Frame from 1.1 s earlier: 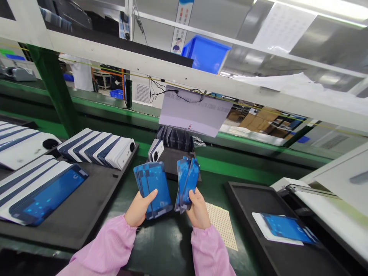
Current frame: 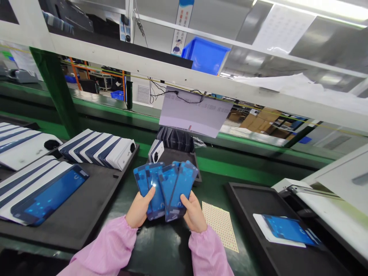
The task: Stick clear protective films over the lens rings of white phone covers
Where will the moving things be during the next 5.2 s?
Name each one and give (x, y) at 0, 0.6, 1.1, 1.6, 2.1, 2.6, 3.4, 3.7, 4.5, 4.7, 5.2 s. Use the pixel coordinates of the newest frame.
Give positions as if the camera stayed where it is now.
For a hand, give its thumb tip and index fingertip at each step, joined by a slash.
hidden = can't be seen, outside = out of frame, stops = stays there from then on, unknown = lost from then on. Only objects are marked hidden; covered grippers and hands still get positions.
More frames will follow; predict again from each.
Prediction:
stack of white phone covers with blue inner sides: (151, 189) (161, 189) (168, 191) (169, 191) (165, 200) (171, 216) (163, 196) (165, 201) (162, 197) (166, 191) (162, 197)
left hand: (155, 186)/(158, 182) (165, 198)/(165, 189) (158, 189)/(160, 184) (160, 195)/(161, 189) (162, 194)/(162, 189) (171, 199)/(170, 194) (171, 217)/(164, 192) (170, 214)/(148, 177) (168, 205)/(161, 194) (169, 207)/(162, 190) (159, 181)/(158, 173)
right hand: (182, 193)/(180, 186) (168, 201)/(171, 188) (179, 193)/(180, 185) (176, 199)/(181, 189) (177, 196)/(174, 187) (199, 191)/(193, 188) (178, 205)/(181, 192) (164, 212)/(175, 192) unknown

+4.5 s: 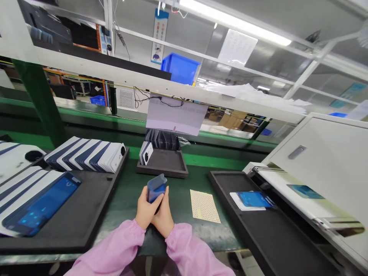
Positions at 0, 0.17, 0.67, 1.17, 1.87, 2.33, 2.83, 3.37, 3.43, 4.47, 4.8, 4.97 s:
stack of white phone covers with blue inner sides: (156, 189) (160, 184) (157, 189) (159, 192) (165, 199) (168, 201) (165, 200) (164, 199) stops
white phone cover: hidden hidden (157, 189) (160, 193) (167, 199) (170, 203) (165, 201) (164, 199) stops
clear round protective film: hidden hidden hidden hidden (172, 181) (177, 187) (179, 188) (188, 163) (188, 164) (180, 167) (178, 168) (176, 170)
left hand: (163, 194)/(156, 187) (164, 195)/(156, 184) (153, 176)/(151, 170) (155, 190)/(162, 186) (165, 202)/(177, 199) (171, 211)/(178, 205) (162, 200)/(176, 201) (160, 204)/(176, 201) stops

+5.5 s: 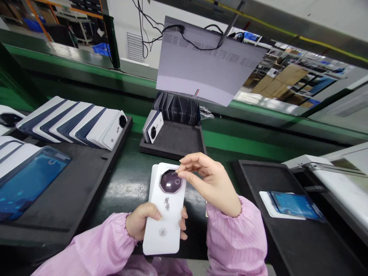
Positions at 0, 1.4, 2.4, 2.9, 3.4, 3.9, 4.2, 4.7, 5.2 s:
stack of white phone covers with blue inner sides: (164, 209) (153, 206) (157, 212) (151, 214) (155, 209) (158, 211) stops
white phone cover: (165, 209) (253, 155) hidden hidden hidden hidden hidden hidden hidden
white phone cover: hidden (154, 205) (158, 210) (152, 211) (156, 210) (160, 212) stops
clear round protective film: (171, 180) (280, 155) hidden hidden hidden hidden hidden hidden hidden
clear round protective film: hidden (158, 177) (167, 189) (182, 188) (201, 186) (202, 184) (201, 186) (198, 187) (198, 188)
left hand: (158, 221)/(185, 212) (148, 208)/(173, 204) (156, 221)/(175, 209) (146, 217)/(172, 209) (150, 220)/(177, 217) (152, 225)/(180, 218) (151, 225)/(181, 219) (152, 222)/(181, 217) (154, 222)/(182, 216)
right hand: (180, 172)/(181, 164) (288, 152)/(278, 153) (173, 179)/(170, 174) (216, 244)/(206, 267) (218, 181)/(219, 170) (221, 180)/(222, 173) (219, 183)/(217, 176) (216, 184)/(213, 177) (215, 185)/(211, 180)

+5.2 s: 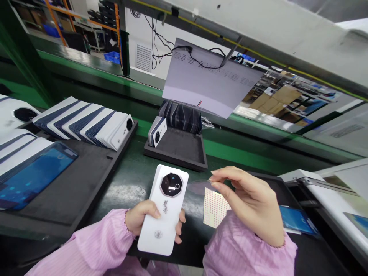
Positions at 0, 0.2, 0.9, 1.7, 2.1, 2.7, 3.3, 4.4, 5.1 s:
left hand: (157, 218)/(183, 215) (158, 221)/(184, 216) (160, 228)/(183, 217) stops
right hand: (217, 185)/(213, 180) (215, 185)/(205, 180) (201, 197)/(174, 181) (202, 197)/(174, 182) (202, 196)/(175, 182) (203, 197)/(174, 182) (201, 197)/(174, 182) (201, 197)/(175, 182) (194, 199)/(173, 183)

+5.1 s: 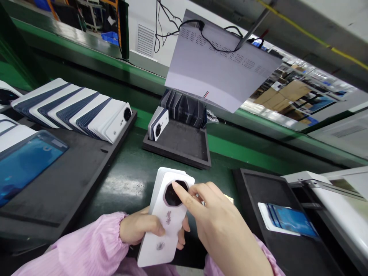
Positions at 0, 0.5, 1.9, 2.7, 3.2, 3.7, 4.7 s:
clear round protective film: hidden (209, 191) (206, 172) (205, 174) (206, 174) (205, 174) hidden
left hand: (159, 237)/(187, 228) (155, 229)/(186, 228) (164, 222)/(191, 213) (165, 222)/(190, 217) (166, 224)/(191, 216) (164, 222)/(189, 212) (159, 233)/(184, 229)
right hand: (199, 206)/(174, 186) (229, 203)/(216, 179) (243, 199)/(240, 199) (213, 181)/(212, 178) (211, 182)/(211, 179) (216, 185)/(218, 189) (183, 189)/(183, 196)

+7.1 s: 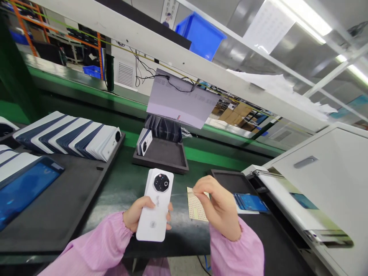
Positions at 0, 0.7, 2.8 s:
white phone cover: (155, 205) (156, 208) (160, 146)
clear round protective film: (187, 196) (164, 185) (166, 149)
left hand: (154, 208)/(172, 200) (153, 210)/(172, 208) unknown
right hand: (199, 189)/(195, 194) (171, 177)/(169, 180) (165, 148)/(171, 141)

